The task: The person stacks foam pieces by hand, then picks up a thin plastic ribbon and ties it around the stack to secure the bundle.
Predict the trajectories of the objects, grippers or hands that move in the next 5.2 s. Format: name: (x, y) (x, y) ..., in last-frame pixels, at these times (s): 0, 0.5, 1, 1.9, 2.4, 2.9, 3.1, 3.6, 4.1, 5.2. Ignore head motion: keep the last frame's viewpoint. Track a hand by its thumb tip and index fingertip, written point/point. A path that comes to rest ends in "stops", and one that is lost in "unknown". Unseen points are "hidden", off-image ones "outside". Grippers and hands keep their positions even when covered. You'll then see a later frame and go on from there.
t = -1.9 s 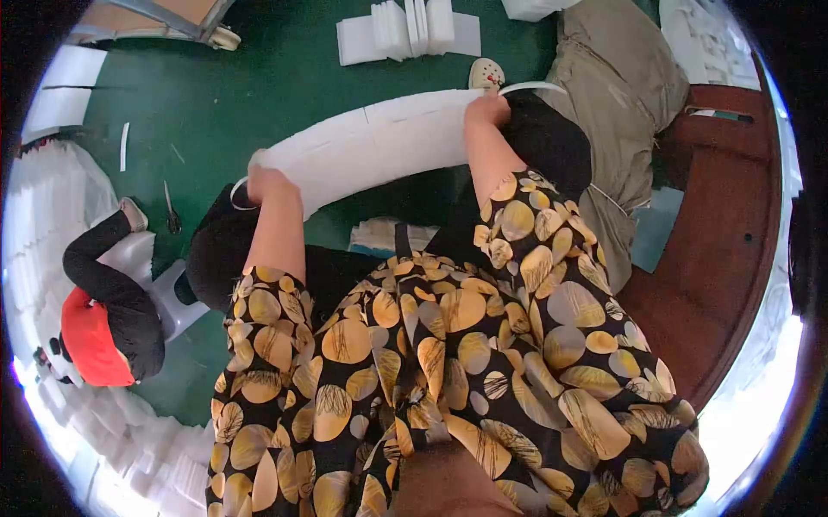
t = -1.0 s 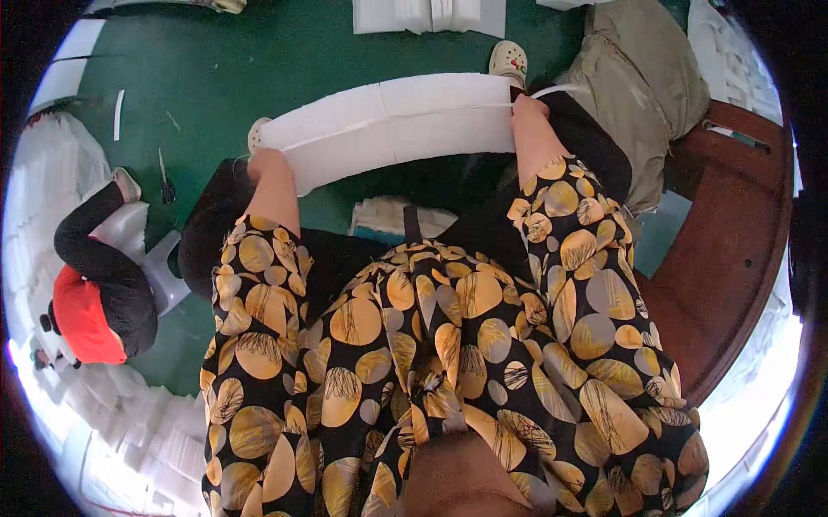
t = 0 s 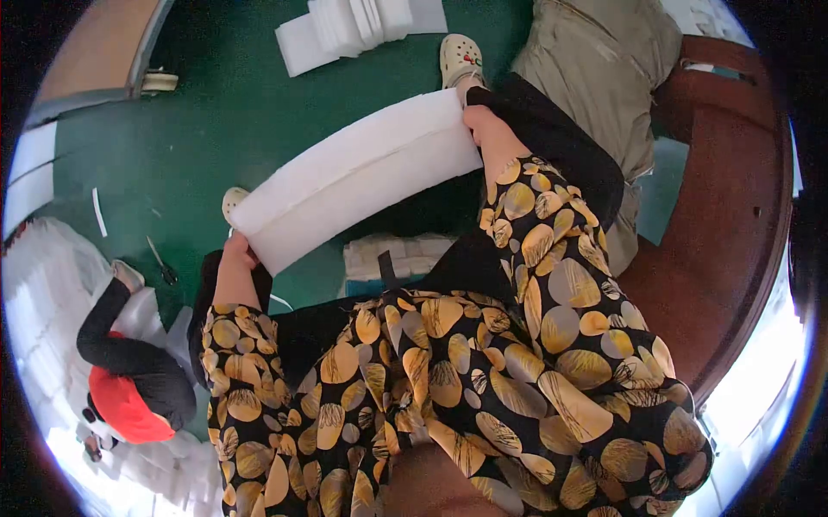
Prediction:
stack of white foam pieces: (354, 172) (352, 178) (347, 184) (365, 203) (371, 214) (372, 219) (370, 225) (363, 215) (338, 168) (426, 212)
thin white plastic ribbon: (354, 168) (350, 177) (344, 184) (366, 205) (375, 220) (379, 236) (376, 241) (213, 282) (471, 54) (213, 249)
left hand: (251, 217)/(259, 220) (250, 224)/(258, 224) (245, 237)/(253, 235) (263, 243)/(268, 242) (264, 256)/(270, 255) (264, 243)/(273, 238) (266, 242)/(275, 238) (262, 230)/(272, 225) (232, 223)/(244, 216) (303, 194)/(319, 189)
right hand: (467, 109)/(468, 115) (458, 108)/(460, 113) (452, 115)/(454, 119) (479, 110)/(482, 109) (485, 118)/(488, 117) (481, 114)/(483, 114) (479, 117)/(483, 115) (469, 111)/(471, 107) (418, 94)/(418, 86) (462, 270)/(440, 236)

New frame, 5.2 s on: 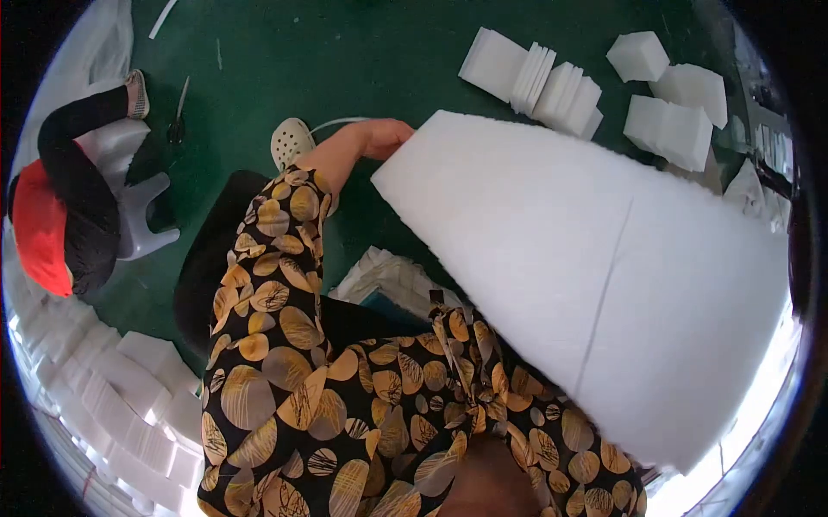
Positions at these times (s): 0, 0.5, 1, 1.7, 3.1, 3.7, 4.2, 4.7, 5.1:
stack of white foam pieces: (589, 265) (553, 241) (534, 250) (542, 181) (515, 253) (497, 259) (505, 232) (499, 235) (494, 247)
thin white plastic ribbon: (336, 121) (360, 117) (363, 138) (381, 74) (495, 215) (483, 219) (497, 169) (453, 188) (470, 199)
left hand: (426, 147)/(437, 154) (424, 157)/(426, 163) (429, 149)/(425, 157) (431, 93)/(427, 102) (492, 241)/(508, 208) (487, 254)/(501, 228) (458, 229)/(473, 210) (457, 235)/(465, 230) (489, 217)/(498, 215)
right hand: (679, 334)/(684, 311) (619, 326)/(632, 321) (582, 317)/(583, 308) (587, 201)/(570, 173) (530, 218)/(529, 212) (502, 235)/(507, 216) (497, 220)/(496, 193) (476, 237)/(466, 212) (509, 243)/(517, 215)

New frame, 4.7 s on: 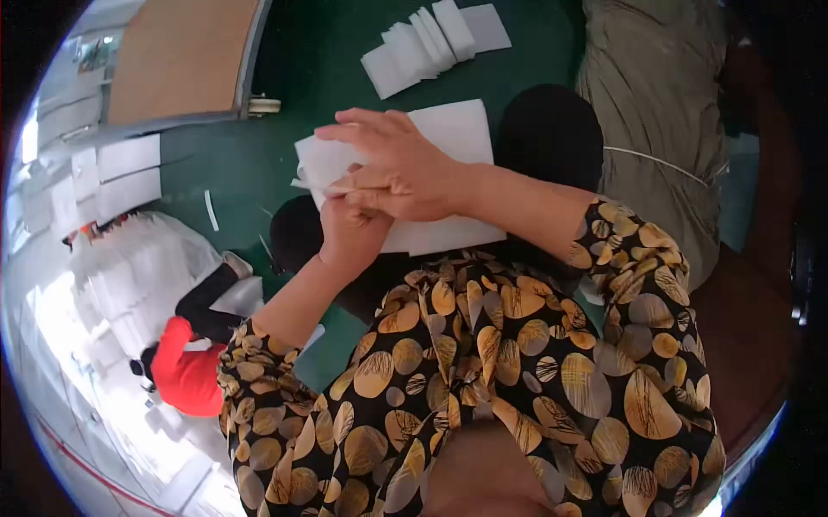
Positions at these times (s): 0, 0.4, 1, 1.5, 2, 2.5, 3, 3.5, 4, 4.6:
stack of white foam pieces: (420, 168) (409, 185) (427, 177) (414, 177) (411, 185) (406, 196) (427, 178) (438, 167) (453, 173) (444, 175)
thin white plastic ribbon: (310, 185) (335, 176) (359, 121) (335, 131) (397, 146) (398, 144) (410, 117) (366, 135) (457, 88) (423, 121)
left hand: (392, 201)/(390, 192) (397, 163)/(401, 154) (435, 177)/(422, 164) (368, 136)/(392, 154) (360, 123)/(361, 113) (369, 137)/(362, 123) (388, 126)/(383, 102) (327, 126)/(337, 142) (470, 141)/(483, 113) (398, 158)/(390, 157)
right hand: (355, 199)/(336, 188) (388, 175)/(367, 148) (418, 140)/(422, 144) (399, 139)/(398, 138) (414, 151)/(406, 147) (406, 145)/(402, 143) (420, 136)/(418, 137) (399, 141)/(407, 142) (438, 144)/(418, 134) (409, 150)/(403, 153)

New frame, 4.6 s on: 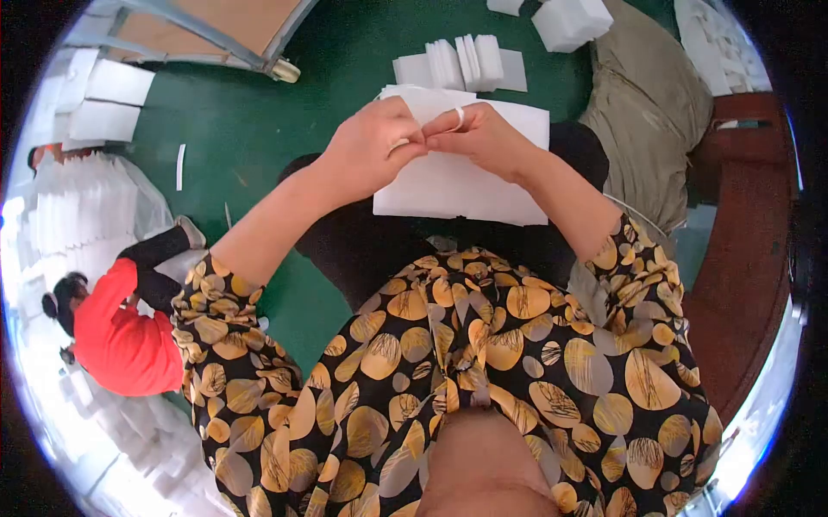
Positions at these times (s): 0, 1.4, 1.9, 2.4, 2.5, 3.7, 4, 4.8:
stack of white foam pieces: (455, 174) (444, 168) (447, 168) (452, 178) (450, 176) (455, 137) (457, 170) (417, 193)
thin white plastic ribbon: (453, 120) (417, 107) (422, 112) (412, 107) (411, 106) (393, 162) (353, 199) (363, 218)
left hand: (419, 146)/(411, 143) (414, 121)/(417, 124) (402, 128)/(399, 128) (433, 152)/(422, 157) (426, 152)/(415, 155) (381, 174)/(381, 176) (357, 215)/(344, 205) (338, 242)/(350, 236)
right hand: (430, 143)/(421, 144) (426, 136)/(428, 128) (444, 144)/(453, 159) (444, 141)/(459, 162) (447, 139)/(463, 160) (440, 194)/(449, 180) (427, 211)/(442, 216) (418, 238)/(439, 246)

